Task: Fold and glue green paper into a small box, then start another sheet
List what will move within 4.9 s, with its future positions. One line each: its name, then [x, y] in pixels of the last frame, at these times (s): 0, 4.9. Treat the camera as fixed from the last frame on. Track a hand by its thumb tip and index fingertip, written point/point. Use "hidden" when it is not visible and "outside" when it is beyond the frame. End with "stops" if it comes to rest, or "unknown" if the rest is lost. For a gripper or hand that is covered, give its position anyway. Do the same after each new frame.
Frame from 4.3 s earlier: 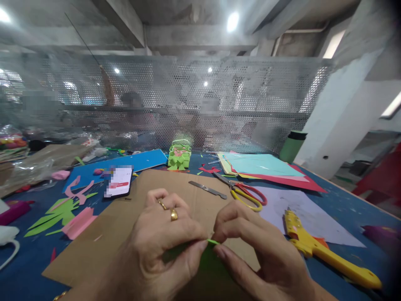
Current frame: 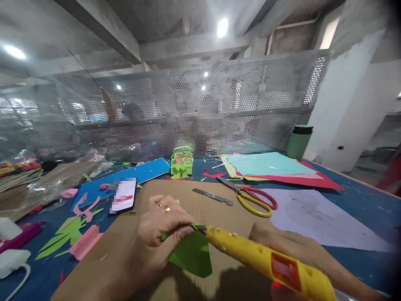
left hand: [190, 224]/[202, 230] [188, 221]/[193, 230]

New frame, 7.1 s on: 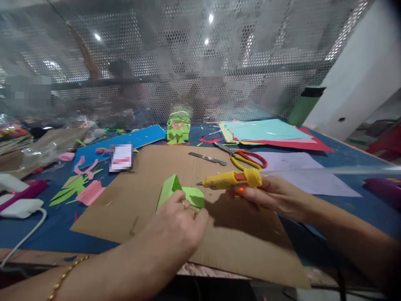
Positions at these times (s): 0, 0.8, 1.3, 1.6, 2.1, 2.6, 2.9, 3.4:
folded green paper box: [180, 196] [182, 201] [189, 200] [192, 194] [188, 194] [187, 195] stops
yellow hot glue gun: [238, 180] [240, 185] [243, 186] [245, 186] [245, 194] [246, 202] [250, 207] [248, 204]
left hand: [198, 215]/[199, 225] [195, 233]/[201, 230] [201, 217]/[194, 214] [198, 213]/[206, 199] [194, 211]/[196, 220] [193, 209]/[199, 220] [191, 211]/[196, 224] [193, 214]/[197, 226]

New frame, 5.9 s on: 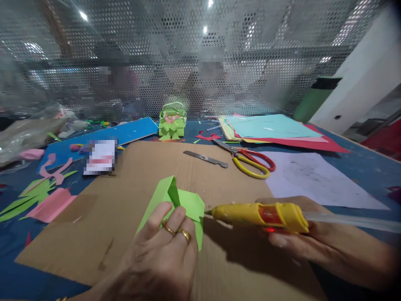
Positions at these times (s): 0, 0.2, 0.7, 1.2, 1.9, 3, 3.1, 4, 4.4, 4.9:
folded green paper box: [176, 206] [176, 206] [176, 206] [175, 206] [174, 205] [169, 224] stops
yellow hot glue gun: [264, 216] [267, 215] [269, 213] [269, 211] [276, 182] [250, 190] [244, 198] [235, 201] [231, 199] [231, 199]
right hand: [260, 234]/[268, 244] [261, 234]/[264, 242] [261, 235]/[270, 243] [262, 234]/[276, 240] [286, 202]/[273, 214] [308, 252]/[279, 239] [317, 288]/[273, 243] unknown

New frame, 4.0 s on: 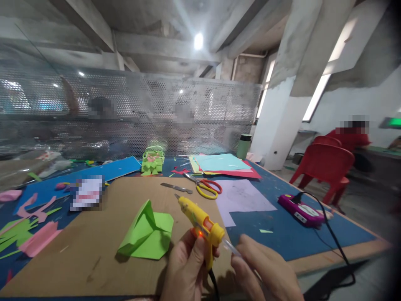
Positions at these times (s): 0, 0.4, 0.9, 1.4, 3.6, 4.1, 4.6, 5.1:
yellow hot glue gun: [202, 222] [200, 221] [200, 221] [198, 217] [240, 193] stops
right hand: [234, 261]/[239, 279] [229, 242]/[230, 268] [229, 241]/[228, 265] [223, 253]/[230, 267] unknown

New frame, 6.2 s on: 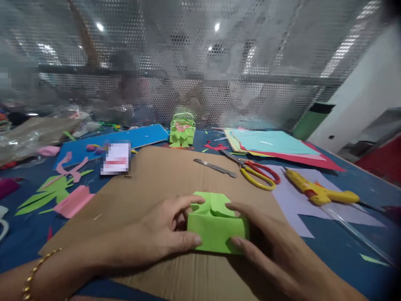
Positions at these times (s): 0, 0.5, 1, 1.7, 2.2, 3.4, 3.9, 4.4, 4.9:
folded green paper box: [216, 224] [221, 215] [219, 206] [225, 213] [224, 207] [227, 226] [227, 230] [226, 232] [227, 228]
left hand: [202, 239]/[206, 200] [176, 223]/[188, 223] [191, 223]/[199, 228] [194, 235]/[199, 233] [192, 226]/[202, 226] [203, 251]/[197, 230] [205, 254]/[200, 232] [205, 253]/[201, 231] [202, 247]/[205, 238]
right hand: [235, 236]/[227, 207] [235, 228]/[230, 217] unknown

